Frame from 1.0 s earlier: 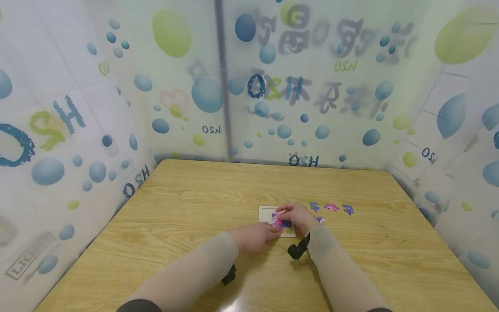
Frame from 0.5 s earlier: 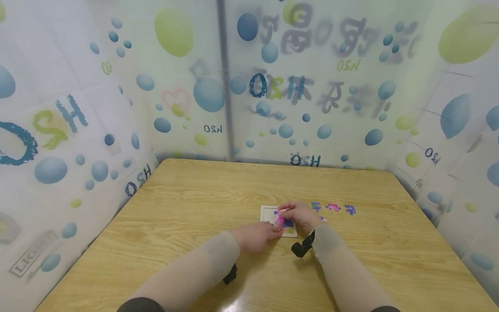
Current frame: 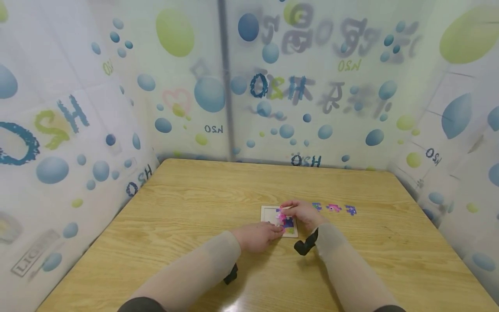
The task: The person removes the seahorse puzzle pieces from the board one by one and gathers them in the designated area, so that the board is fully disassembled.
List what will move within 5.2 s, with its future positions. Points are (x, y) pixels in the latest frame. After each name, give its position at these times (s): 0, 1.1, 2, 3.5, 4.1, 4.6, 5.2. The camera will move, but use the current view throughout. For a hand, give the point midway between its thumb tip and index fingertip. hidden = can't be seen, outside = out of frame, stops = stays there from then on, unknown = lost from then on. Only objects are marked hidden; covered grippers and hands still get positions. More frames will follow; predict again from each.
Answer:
pink puzzle piece: (283, 215) (311, 211) (334, 218) (338, 221) stops
right hand: (277, 211) (306, 206) (329, 214) (334, 218) (328, 212) (310, 210) (291, 211)

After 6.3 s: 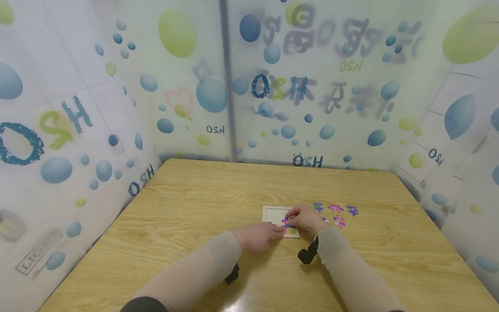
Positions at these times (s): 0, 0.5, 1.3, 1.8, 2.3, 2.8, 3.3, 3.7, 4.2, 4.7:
left hand: (274, 237) (279, 240) (287, 244) stops

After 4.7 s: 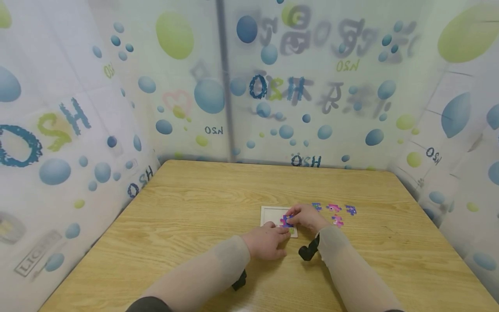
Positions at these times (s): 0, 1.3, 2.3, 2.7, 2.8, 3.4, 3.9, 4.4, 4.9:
purple and blue puzzle piece with pink edge: (287, 221) (286, 220) (297, 214) (311, 214) (315, 215) (337, 218) (351, 220) (355, 223) (355, 223)
right hand: (283, 219) (283, 217) (292, 212) (306, 212) (310, 212) (332, 217) (345, 220) (350, 223) (351, 220)

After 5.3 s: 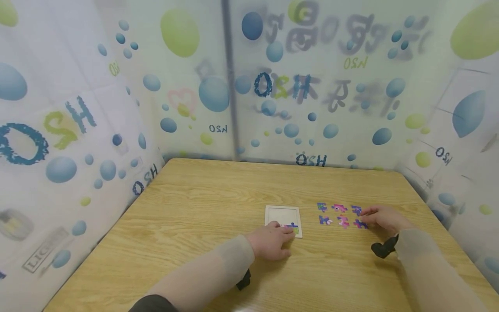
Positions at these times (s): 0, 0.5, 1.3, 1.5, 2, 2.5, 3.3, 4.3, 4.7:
left hand: (289, 245) (290, 245) (290, 245) (290, 245) (289, 244) (288, 245) (270, 251) stops
right hand: (356, 218) (339, 215) (304, 215) (296, 217) (287, 222) stops

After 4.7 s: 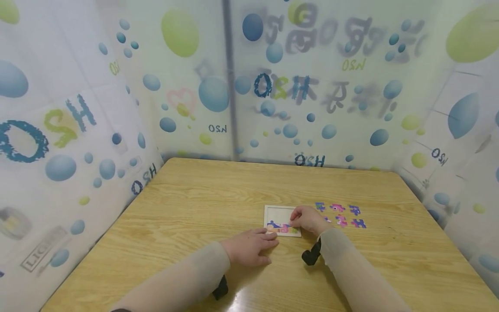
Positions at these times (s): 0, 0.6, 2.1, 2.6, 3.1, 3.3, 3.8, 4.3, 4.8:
right hand: (287, 222) (284, 220) (267, 225) stops

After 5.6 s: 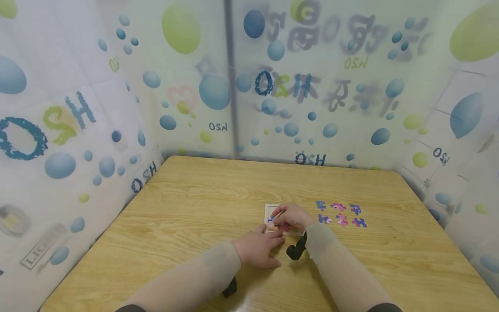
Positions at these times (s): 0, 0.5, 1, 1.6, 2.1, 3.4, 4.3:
peach and blue corner puzzle piece: (271, 224) (273, 222) (275, 219) (295, 218) (312, 222) (325, 233) (325, 233)
right hand: (268, 220) (269, 218) (273, 214) (292, 214) (308, 217) (323, 229) (315, 224)

